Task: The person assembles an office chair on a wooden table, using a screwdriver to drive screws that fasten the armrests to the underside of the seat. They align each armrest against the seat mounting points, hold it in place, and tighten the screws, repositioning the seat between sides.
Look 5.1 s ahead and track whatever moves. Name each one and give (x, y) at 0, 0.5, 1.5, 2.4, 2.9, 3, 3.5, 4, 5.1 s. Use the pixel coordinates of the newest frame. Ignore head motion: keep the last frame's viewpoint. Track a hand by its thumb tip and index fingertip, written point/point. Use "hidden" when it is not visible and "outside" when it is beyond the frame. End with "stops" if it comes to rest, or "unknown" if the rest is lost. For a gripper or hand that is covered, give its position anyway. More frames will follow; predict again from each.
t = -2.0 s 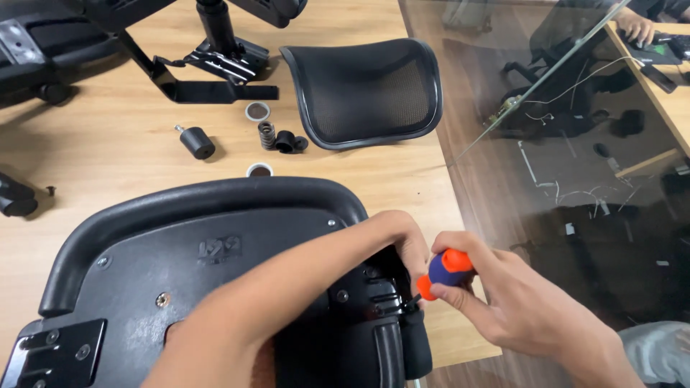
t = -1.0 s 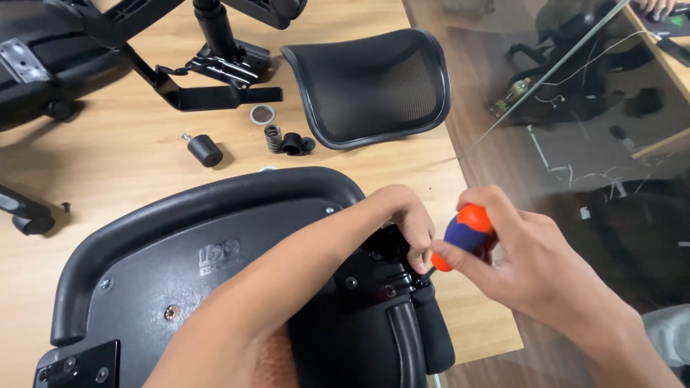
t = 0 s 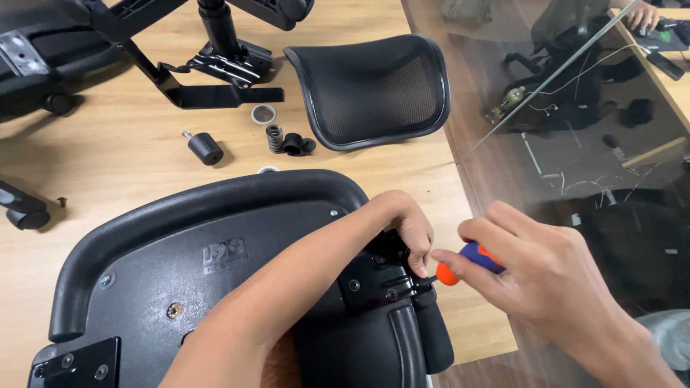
orange and blue screwdriver: (466, 263) (466, 263) (446, 283) (437, 265) (426, 261) (422, 256) (405, 247) (406, 242) (417, 262)
black chair armrest: (431, 321) (432, 322) (426, 326) (417, 320) (417, 316) (418, 317) (414, 311) (417, 298) (411, 310)
left hand: (419, 279)/(418, 273) (420, 280)/(419, 271) (421, 289)/(436, 289) (437, 297)/(443, 286) (431, 292)/(434, 278) (429, 286)/(433, 270) (412, 277)/(406, 248) (412, 258)/(410, 200) (409, 272)/(426, 232)
right hand: (450, 268)/(470, 242) (457, 264)/(485, 244) (434, 300)/(448, 277) (483, 263)/(463, 213) (417, 279)/(405, 263) (416, 273)/(405, 261) (410, 263)/(391, 263) (413, 254)/(391, 251) (409, 263)/(391, 261)

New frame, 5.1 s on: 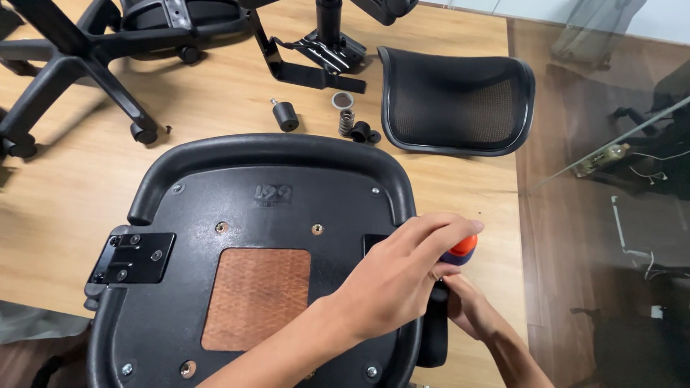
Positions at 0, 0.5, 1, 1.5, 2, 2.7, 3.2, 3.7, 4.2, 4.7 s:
orange and blue screwdriver: (456, 254) (454, 265) (470, 266) (451, 261) (461, 268) (471, 268) (466, 282) (477, 285) (467, 268) (470, 279)
black chair armrest: (434, 318) (431, 319) (428, 326) (432, 319) (429, 342) (436, 332) (435, 337) (431, 341) (434, 333) (434, 334)
left hand: (445, 264)/(474, 226) (442, 275)/(471, 239) (447, 285)/(501, 268) (443, 265)/(477, 240) (463, 286)/(496, 262) (459, 288)/(499, 269) (455, 288)/(488, 276) (462, 290)/(497, 270) (458, 290)/(502, 265) (471, 300)/(499, 275)
right hand: (446, 272)/(427, 266) (440, 275)/(422, 271) (441, 276)/(428, 258) (445, 266)/(424, 259) (446, 272)/(427, 257) (446, 263)/(429, 254) (446, 267)/(432, 251) (448, 265)/(431, 252) (448, 272)/(428, 264) (446, 275)/(433, 259)

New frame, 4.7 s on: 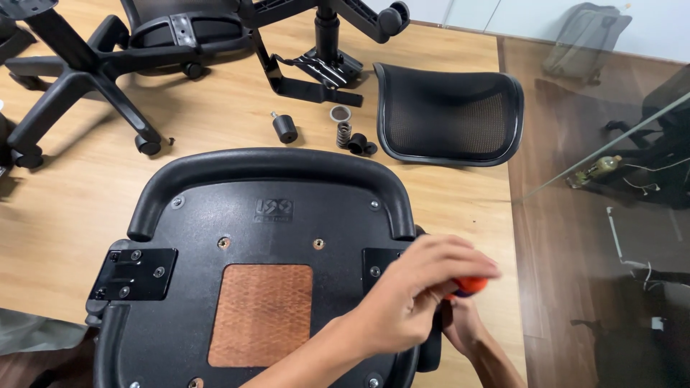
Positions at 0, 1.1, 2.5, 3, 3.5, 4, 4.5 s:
orange and blue screwdriver: (464, 286) (460, 290) (456, 282) (453, 274) (455, 275) (460, 277) (456, 264)
left hand: (465, 306)/(491, 281) (467, 300)/(486, 280) (468, 305)/(484, 265) (458, 294)/(482, 272) (471, 291)/(487, 260) (460, 290)/(489, 263) (438, 281)/(484, 267)
right hand: (442, 283)/(429, 268) (449, 287)/(432, 271) (446, 265)/(427, 256) (443, 284)/(430, 266) (442, 275)/(428, 266) (434, 282)/(420, 277) (438, 277)/(423, 278)

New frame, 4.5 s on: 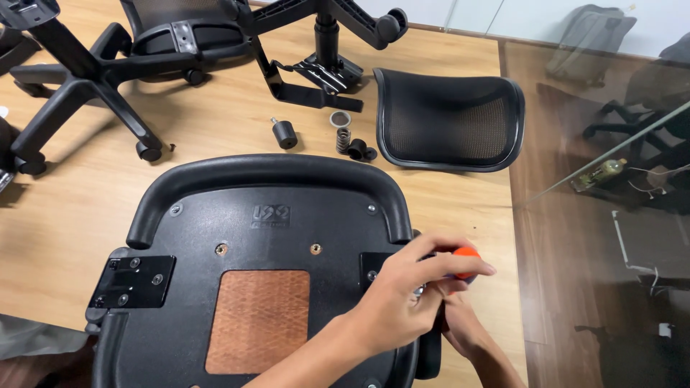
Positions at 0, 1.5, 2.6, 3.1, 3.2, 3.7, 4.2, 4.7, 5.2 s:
orange and blue screwdriver: (458, 267) (489, 276) (477, 259) (471, 250) (477, 262) (456, 276) (454, 261) (452, 247) (456, 245)
black chair armrest: (430, 347) (434, 338) (439, 336) (436, 340) (438, 339) (435, 329) (432, 335) (432, 343) (434, 343)
left hand: (440, 285)/(486, 270) (551, 281)/(491, 312) (483, 211)/(489, 248) (526, 251)/(477, 227) (529, 283)/(488, 255) (519, 231)/(493, 278) (502, 212)/(482, 277) (477, 205)/(477, 266) (490, 210)/(487, 243)
right hand: (440, 280)/(425, 281) (436, 298)/(433, 282) (447, 273)/(435, 273) (441, 278)/(431, 271) (444, 275)/(435, 264) (442, 286)/(425, 279) (442, 279)/(430, 273) (433, 286)/(423, 275) (433, 276)/(427, 266)

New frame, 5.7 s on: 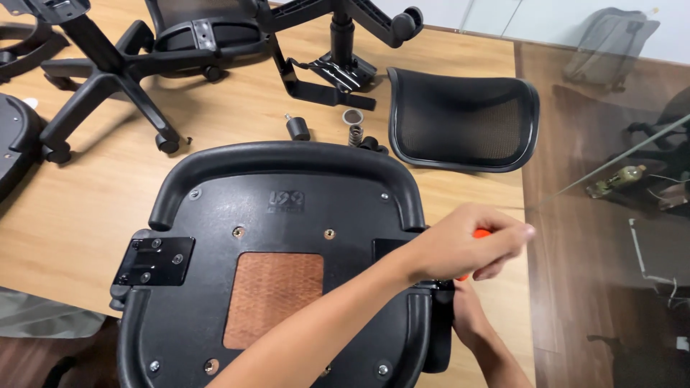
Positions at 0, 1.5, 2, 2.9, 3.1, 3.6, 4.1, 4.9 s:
orange and blue screwdriver: (471, 254) (91, 205) (146, 229) (190, 190) (173, 222) (197, 210) hidden hidden
black chair seat with brown patch: (279, 271) (88, 207) (87, 174) (160, 175) (173, 180) (192, 186) (213, 196) (269, 216)
black metal hinge bracket: hidden (133, 181) (180, 183) (165, 156) (162, 152) (162, 152) (168, 158) (171, 168)
left hand: (529, 232)/(495, 261) (61, 158)/(71, 168) (184, 201)/(182, 192) (196, 187)/(197, 177) (223, 204)/(226, 192) (234, 200)/(233, 199) (202, 201)/(197, 194) (194, 203)/(192, 193)
right hand: (443, 279)/(432, 270) (160, 172)/(168, 170) (167, 161)/(182, 165) (180, 161)/(196, 168) (183, 163)/(200, 171) (177, 162)/(197, 169) (189, 173)/(206, 178) (214, 177)/(234, 183)

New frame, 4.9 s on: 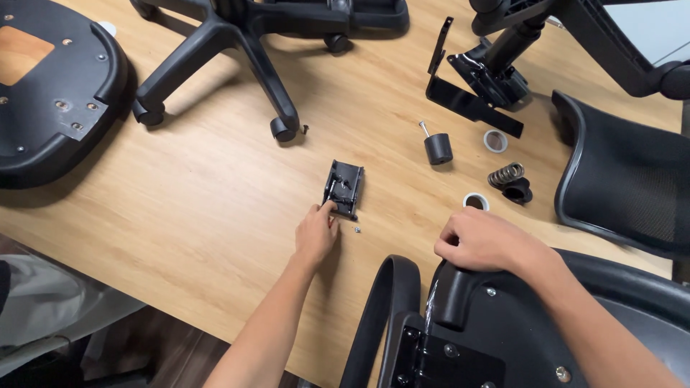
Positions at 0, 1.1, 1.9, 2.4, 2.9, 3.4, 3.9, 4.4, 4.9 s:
orange and blue screwdriver: hidden (310, 250) (383, 188) outside outside outside outside outside outside
black chair seat with brown patch: (582, 364) (585, 367) outside outside stops
black metal hinge bracket: (343, 190) (360, 202) (385, 212) stops
left hand: (336, 221)/(334, 208) (356, 223)/(356, 217) (401, 179)/(395, 178) outside outside outside outside outside outside
right hand: (444, 245)/(458, 253) (439, 238)/(438, 239) (477, 208)/(468, 203) outside outside outside outside outside outside

